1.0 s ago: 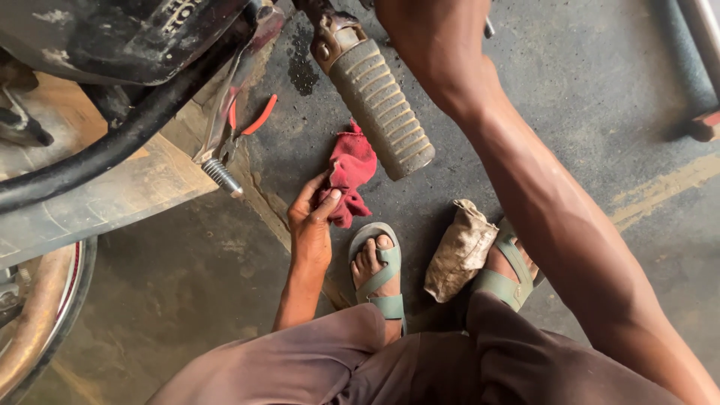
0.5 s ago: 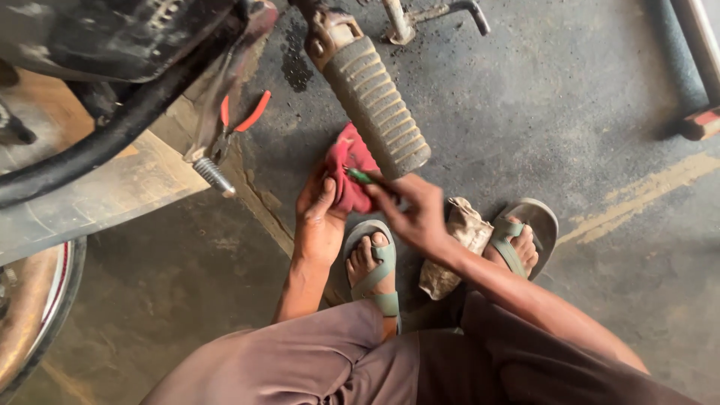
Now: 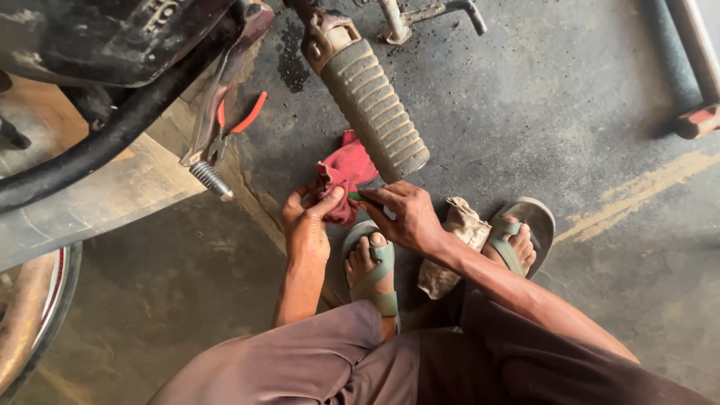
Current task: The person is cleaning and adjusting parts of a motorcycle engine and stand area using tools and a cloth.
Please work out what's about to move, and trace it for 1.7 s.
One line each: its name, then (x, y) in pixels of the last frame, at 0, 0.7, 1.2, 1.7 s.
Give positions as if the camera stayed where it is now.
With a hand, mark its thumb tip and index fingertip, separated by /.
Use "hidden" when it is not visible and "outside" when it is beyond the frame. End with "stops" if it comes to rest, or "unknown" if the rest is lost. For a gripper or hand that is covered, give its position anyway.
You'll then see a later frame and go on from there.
red cloth: (345, 177) (310, 197) stops
green-handled screwdriver: (356, 198) hidden hidden outside
left hand: (332, 191)/(319, 179) (301, 196)/(287, 182) (299, 191)/(290, 180) (298, 191)/(290, 179)
right hand: (370, 205)/(366, 191) outside outside (361, 8)/outside

